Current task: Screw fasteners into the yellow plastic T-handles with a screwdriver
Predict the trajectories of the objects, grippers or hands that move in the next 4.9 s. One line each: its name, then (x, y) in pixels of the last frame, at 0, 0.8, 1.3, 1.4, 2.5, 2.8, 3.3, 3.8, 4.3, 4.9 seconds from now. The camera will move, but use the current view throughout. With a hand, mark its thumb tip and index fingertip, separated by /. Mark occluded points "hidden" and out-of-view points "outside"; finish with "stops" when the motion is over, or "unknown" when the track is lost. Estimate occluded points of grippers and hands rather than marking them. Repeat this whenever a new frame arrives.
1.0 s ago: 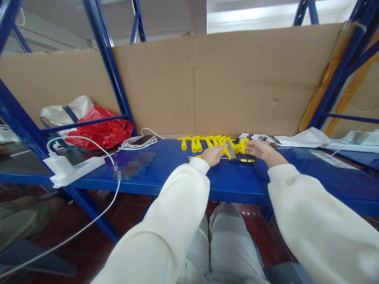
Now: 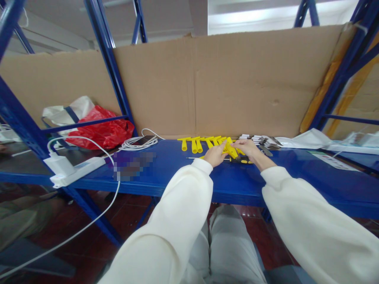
yellow plastic clamp plate: (232, 150) (231, 150) (232, 152) (232, 152) (233, 156) (233, 157) (234, 157) (234, 158) (231, 152) (230, 151)
left hand: (224, 153)/(225, 141) (224, 153)/(228, 141) (224, 154)/(231, 142) (225, 154)/(231, 143) (224, 155)/(230, 150) (224, 155)/(231, 152) (225, 156)/(233, 153) (224, 156)/(234, 152) (223, 153)/(229, 149) (224, 154)/(227, 144)
right hand: (223, 143)/(233, 147) (225, 144)/(236, 141) (260, 150)/(259, 150) (259, 151)/(259, 151) (257, 153)/(258, 151) (247, 142)/(248, 144) (231, 146)/(233, 148) (231, 146)/(233, 147) (229, 148)/(233, 150) (229, 150)/(231, 152)

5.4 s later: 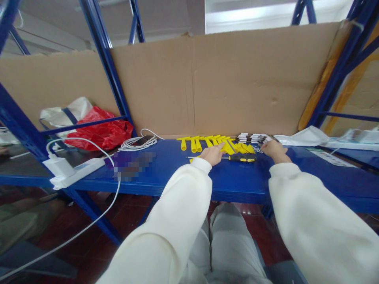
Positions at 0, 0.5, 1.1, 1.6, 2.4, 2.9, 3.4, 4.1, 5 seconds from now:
yellow plastic T-handle: (224, 150) (224, 150) (223, 143) (216, 156) (216, 158) (215, 159) (216, 158) (213, 160) (211, 160)
yellow plastic clamp plate: (228, 148) (228, 147) (228, 138) (224, 141) (224, 143) (224, 142) (225, 142) hidden hidden
black and yellow screwdriver: (235, 159) (235, 159) (235, 159) (235, 159) (235, 159) (235, 159) (235, 159) (234, 158) (256, 137)
left hand: (221, 152)/(224, 143) (221, 151)/(224, 143) (222, 144)/(225, 134) (226, 151)/(226, 147) (227, 152)/(225, 148) (228, 152)/(226, 147) (228, 151)/(227, 148) (221, 149)/(218, 143) (217, 148)/(214, 144)
right hand: (260, 148)/(260, 148) (259, 148)/(259, 150) (251, 148)/(250, 149) (232, 145)/(235, 146) (227, 147)/(231, 143) (228, 145)/(229, 143) (229, 145)/(230, 144) (244, 162)/(246, 157) (272, 120)/(275, 127)

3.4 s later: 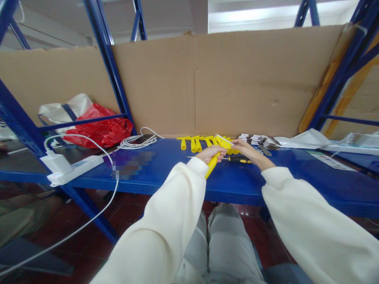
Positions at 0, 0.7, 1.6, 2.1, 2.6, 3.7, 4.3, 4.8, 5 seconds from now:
yellow plastic T-handle: (214, 159) (211, 160) (210, 160) (209, 160) stops
black and yellow screwdriver: (233, 159) (232, 158) (256, 138) (269, 136) (269, 136) (269, 137) (261, 133) (260, 136) (258, 137)
left hand: (227, 151)/(226, 148) (220, 149)/(217, 144) (216, 148)/(213, 144) (214, 150)/(212, 145) (214, 150)/(212, 145) (213, 148)/(213, 144) stops
right hand: (228, 146)/(229, 144) (243, 164)/(245, 158) (272, 122)/(275, 129) (297, 128)/(297, 131) (295, 129)/(297, 131) (294, 129)/(295, 129) (288, 124)/(285, 128) (282, 127)/(286, 130) (283, 124)/(282, 130)

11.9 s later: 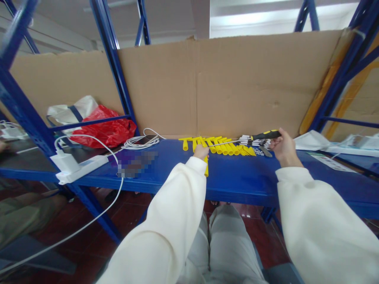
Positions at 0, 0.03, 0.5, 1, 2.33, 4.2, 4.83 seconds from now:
yellow plastic T-handle: (207, 159) (207, 159) (207, 160) (207, 159) (207, 159) (222, 150) (225, 153)
black and yellow screwdriver: (253, 138) (253, 138) (253, 136) (254, 139) (254, 140) (229, 161) (229, 161)
left hand: (208, 149)/(209, 148) (208, 148)/(210, 148) (207, 149)/(209, 148) (209, 147)/(210, 147) (208, 149)/(209, 147) (219, 153)/(227, 146) (223, 155)/(232, 148)
right hand: (275, 124)/(281, 135) (275, 124)/(282, 136) (273, 123)/(279, 134) (274, 124)/(281, 135) (274, 124)/(280, 137) (262, 154)/(258, 154) (259, 153)/(256, 155)

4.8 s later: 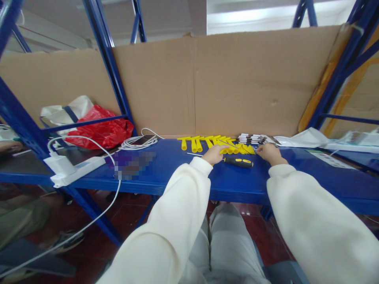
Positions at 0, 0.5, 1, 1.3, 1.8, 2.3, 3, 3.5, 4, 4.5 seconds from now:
yellow plastic T-handle: (224, 151) (224, 151) (225, 152) (228, 151) (230, 151) (229, 151) (217, 147) (216, 147) (217, 149) (220, 159)
yellow plastic clamp plate: hidden hidden hidden hidden hidden hidden hidden hidden (225, 135) (230, 141)
left hand: (222, 154)/(231, 146) (221, 155)/(232, 149) (221, 155)/(233, 149) (222, 155)/(233, 149) (223, 156)/(234, 149) (223, 155)/(234, 148) (218, 149)/(226, 139) (220, 146)/(224, 137) (226, 143)/(224, 134) (231, 148)/(227, 138)
right hand: (258, 151)/(255, 153) (257, 153)/(255, 154) (251, 150)/(252, 150) (238, 144)/(242, 146) (233, 148)/(236, 149) (231, 147)/(236, 145) unknown

